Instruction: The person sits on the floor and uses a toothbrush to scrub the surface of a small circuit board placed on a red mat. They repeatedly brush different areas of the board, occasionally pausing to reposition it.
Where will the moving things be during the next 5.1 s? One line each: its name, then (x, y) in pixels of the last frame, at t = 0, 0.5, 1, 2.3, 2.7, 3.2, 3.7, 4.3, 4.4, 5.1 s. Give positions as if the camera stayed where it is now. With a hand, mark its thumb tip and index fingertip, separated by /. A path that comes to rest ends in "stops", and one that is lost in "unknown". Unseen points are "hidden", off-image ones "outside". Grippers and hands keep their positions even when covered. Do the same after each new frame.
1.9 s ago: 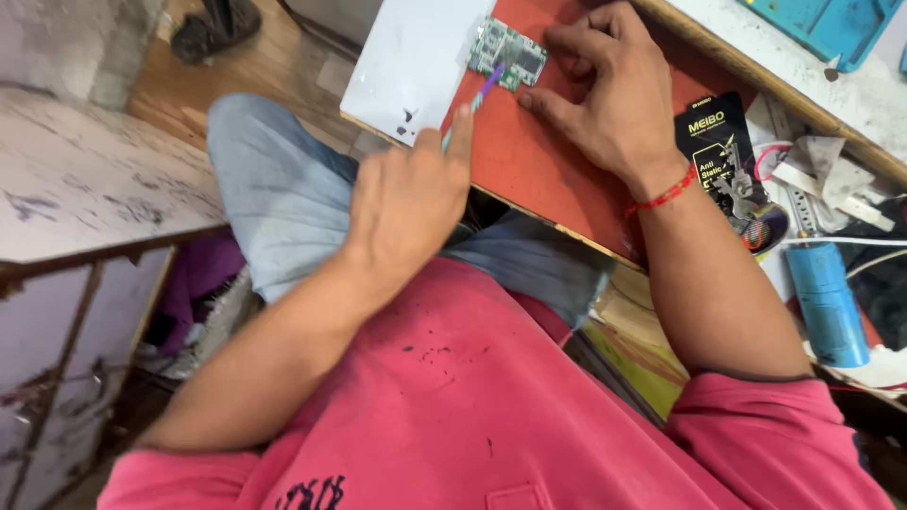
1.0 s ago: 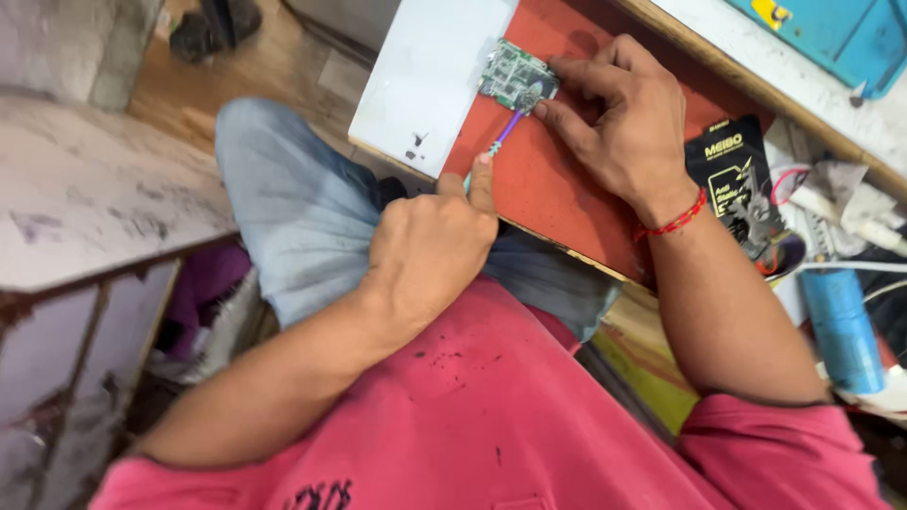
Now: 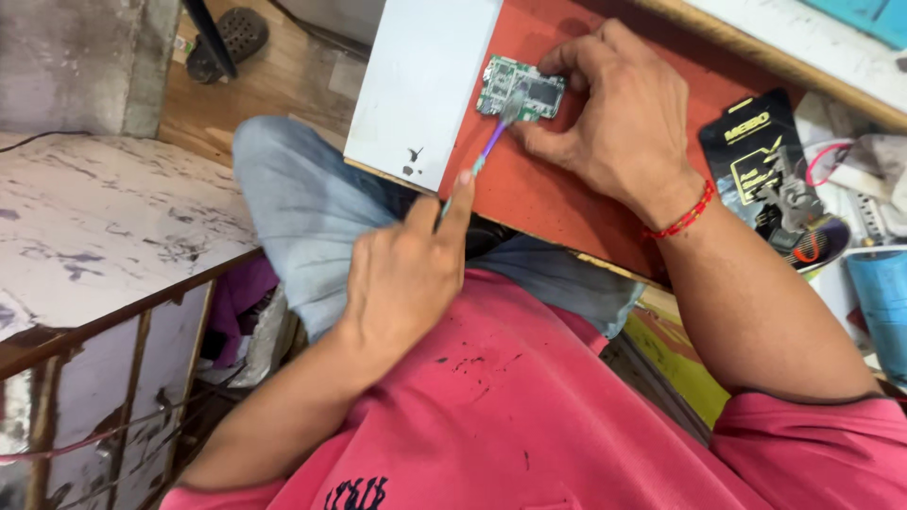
small green circuit board: (520, 89) (513, 89) (509, 92) (500, 90) (503, 98) stops
purple and teal toothbrush: (473, 170) (441, 136) (460, 194) (487, 162) (472, 167) (494, 191) (471, 147) (463, 170) (475, 176) (455, 160)
left hand: (443, 230)/(463, 173) (425, 188)/(430, 124) (442, 251)/(450, 193) (463, 217)/(472, 157) (446, 214)/(461, 159) (472, 243)/(488, 184) (445, 196)/(461, 141) (442, 224)/(456, 161) (449, 223)/(468, 164) (429, 206)/(448, 153)
right hand: (532, 129)/(556, 78) (524, 131)/(549, 79) (514, 130)/(543, 78) (537, 117)/(550, 67) (541, 122)/(556, 75) (545, 154)/(561, 71) (538, 160)/(554, 71) (543, 132)/(547, 92) stops

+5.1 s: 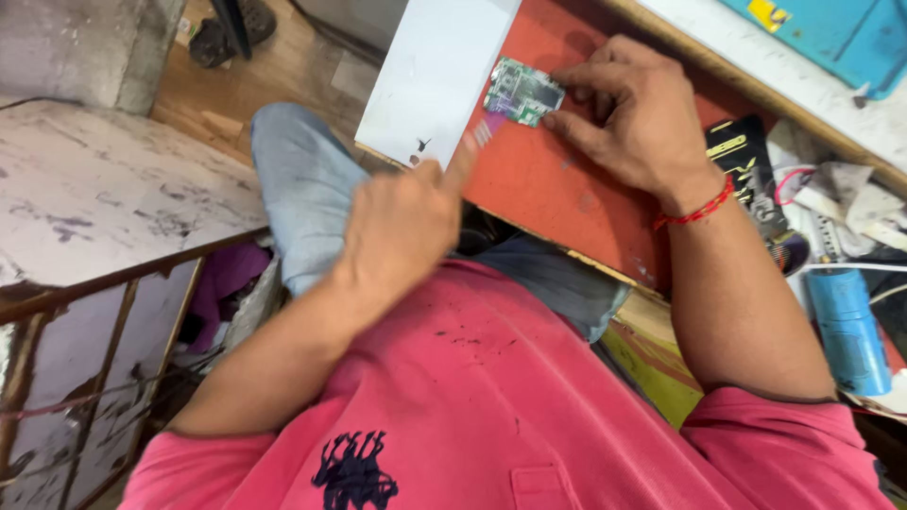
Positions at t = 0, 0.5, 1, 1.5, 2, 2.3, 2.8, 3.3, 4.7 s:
small green circuit board: (523, 92) (527, 97) (524, 93) (522, 95) (540, 85) (536, 98) (535, 103) (539, 93) (546, 96)
purple and teal toothbrush: (471, 147) (460, 135) (465, 146) (538, 149) (559, 149) (584, 134) (588, 135) (574, 146) (545, 169)
left hand: (443, 190)/(465, 140) (440, 180)/(460, 136) (440, 188)/(464, 145) (515, 192)/(517, 189) (515, 121)/(524, 52) (516, 134)/(517, 70) (527, 139)/(500, 93) (532, 135)/(499, 82) (520, 135)/(510, 98)
right hand: (553, 121)/(556, 82) (556, 120)/(565, 90) (555, 117)/(561, 84) (547, 149)/(523, 140) (578, 168)/(552, 107) (590, 151)/(565, 90) (585, 159)/(570, 90) (589, 167)/(566, 101) (572, 181)/(549, 118)

